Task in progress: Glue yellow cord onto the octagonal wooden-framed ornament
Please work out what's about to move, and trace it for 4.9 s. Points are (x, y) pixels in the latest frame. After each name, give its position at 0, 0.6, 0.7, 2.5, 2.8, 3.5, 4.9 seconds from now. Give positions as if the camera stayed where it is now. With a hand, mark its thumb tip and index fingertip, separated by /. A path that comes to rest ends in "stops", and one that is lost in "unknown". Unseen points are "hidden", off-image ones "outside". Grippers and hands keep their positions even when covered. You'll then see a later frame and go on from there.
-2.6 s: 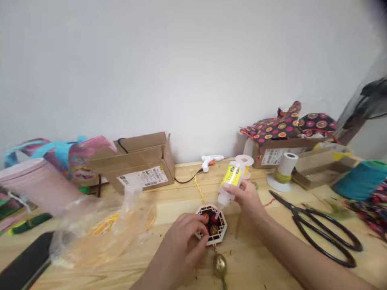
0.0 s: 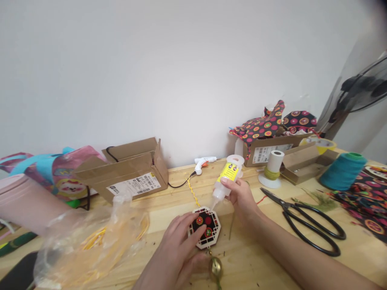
glue bottle with yellow label: (227, 177) (227, 182) (228, 181) (230, 182) (229, 180) (218, 187) (214, 195)
left hand: (201, 252)/(209, 228) (182, 278)/(189, 257) (213, 276)/(209, 242) unknown
right hand: (221, 178)/(221, 179) (225, 176)/(226, 176) (227, 175)/(227, 175) (227, 177)/(227, 174) (227, 176)/(226, 174) (208, 195)/(214, 188) (201, 209)/(209, 201)

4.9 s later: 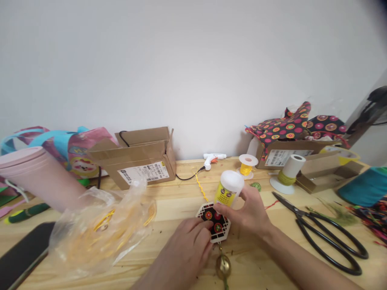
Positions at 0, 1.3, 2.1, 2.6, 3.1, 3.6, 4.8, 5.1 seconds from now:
glue bottle with yellow label: (228, 192) (246, 175) (247, 174) (247, 173) (247, 173) (247, 173) (245, 178) (246, 178)
left hand: (211, 239)/(212, 242) (215, 211)/(220, 213) (216, 209)/(219, 215) (219, 212)/(220, 216) (213, 210)/(220, 212) (215, 221)/(224, 215) (106, 247)/(115, 248) unknown
right hand: (214, 204)/(222, 197) (239, 174)/(240, 175) stops

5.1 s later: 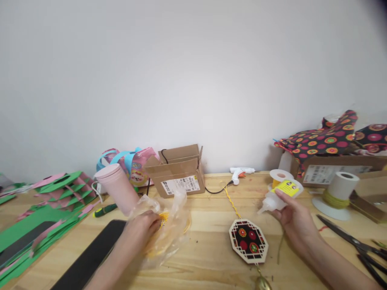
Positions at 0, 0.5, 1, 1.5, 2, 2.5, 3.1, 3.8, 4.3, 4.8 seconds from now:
glue bottle with yellow label: (282, 195) (282, 193) (267, 200) (257, 216) (258, 216) (258, 216) (259, 215) (267, 203) (274, 196) (277, 195)
right hand: (275, 191)/(275, 187) (276, 189)/(275, 189) (258, 207)/(262, 200) (244, 230)/(249, 222) (244, 231)/(249, 223) (244, 231)/(248, 222) (244, 230)/(250, 223) (253, 213)/(258, 207) (263, 199)/(268, 196) (265, 198)/(270, 195)

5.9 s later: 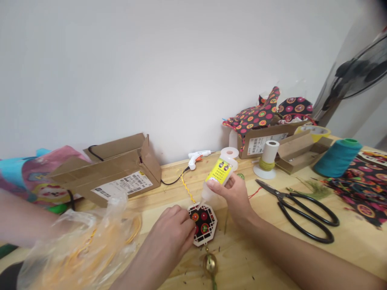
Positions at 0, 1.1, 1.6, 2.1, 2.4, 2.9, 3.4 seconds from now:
left hand: (195, 227)/(193, 235) (184, 218)/(184, 225) (194, 225)/(192, 233) (197, 222)/(194, 233) (197, 224)/(194, 232) (190, 219)/(192, 227) (84, 242)/(86, 250)

